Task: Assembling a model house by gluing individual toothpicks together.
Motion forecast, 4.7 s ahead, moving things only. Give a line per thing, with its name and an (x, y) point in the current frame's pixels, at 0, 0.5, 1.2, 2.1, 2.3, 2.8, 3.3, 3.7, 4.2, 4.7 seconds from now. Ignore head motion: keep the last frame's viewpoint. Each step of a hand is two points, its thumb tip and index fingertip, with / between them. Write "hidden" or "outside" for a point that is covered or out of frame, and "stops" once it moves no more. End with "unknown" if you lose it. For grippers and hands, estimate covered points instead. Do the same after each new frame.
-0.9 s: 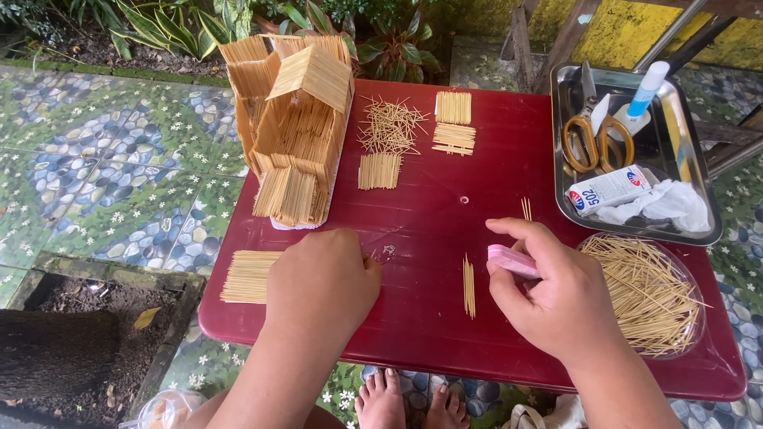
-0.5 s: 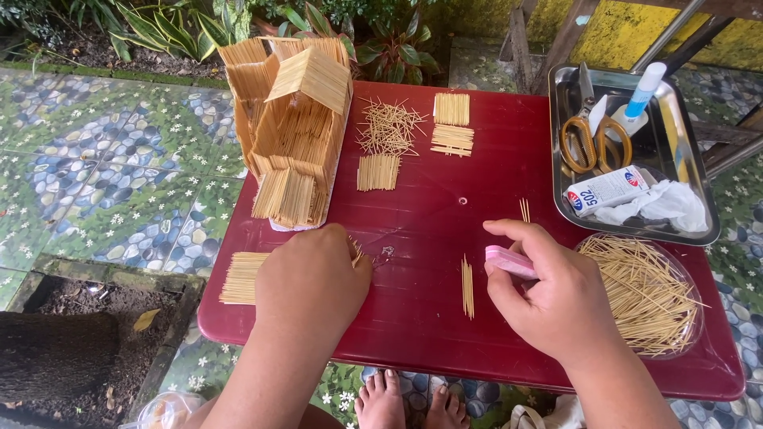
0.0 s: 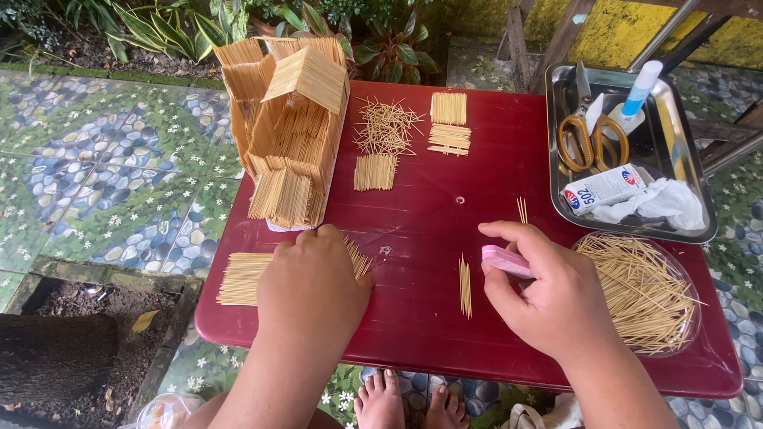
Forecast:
pink plastic cutter: (508, 261) (506, 262) (502, 261) (503, 262) (502, 262) (502, 262) (503, 261) (502, 260) (502, 260) (528, 236)
loose bundle of aligned toothpicks: (356, 259) (362, 259) (356, 255) (364, 259) (364, 260) (363, 260) (348, 274) stops
left hand: (385, 277)/(331, 260) (342, 268)/(337, 258) (351, 276)/(339, 253) (358, 276)/(344, 277) (366, 277)/(344, 284) (378, 279)/(341, 258) (458, 267)/(446, 260) (440, 267)/(450, 267) (444, 283)/(460, 282) (443, 282)/(459, 280)
right hand: (488, 266)/(483, 232) (486, 268)/(479, 238) (483, 270)/(478, 236) (485, 271)/(478, 238) (484, 271)/(477, 238) (484, 270)/(477, 238) (485, 268)/(479, 235) (484, 268)/(477, 235) (483, 268)/(478, 236) (510, 248)/(512, 236)

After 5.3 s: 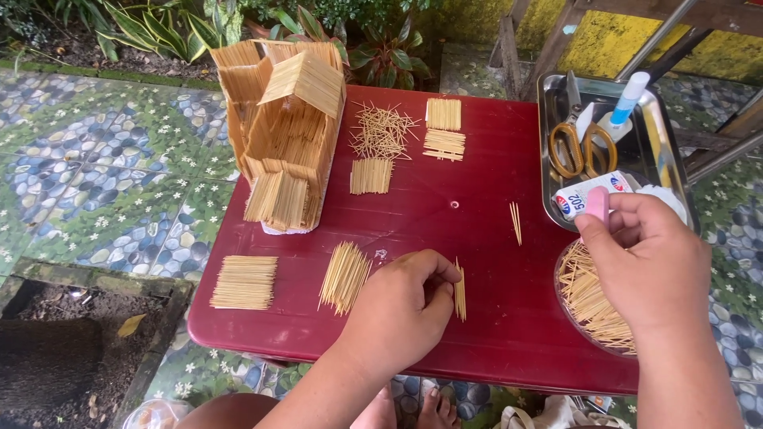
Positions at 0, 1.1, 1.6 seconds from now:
pink plastic cutter: (596, 207) (568, 225) (535, 207)
right hand: (583, 217)/(599, 211) (562, 231)/(572, 225) (495, 253)/(505, 215)

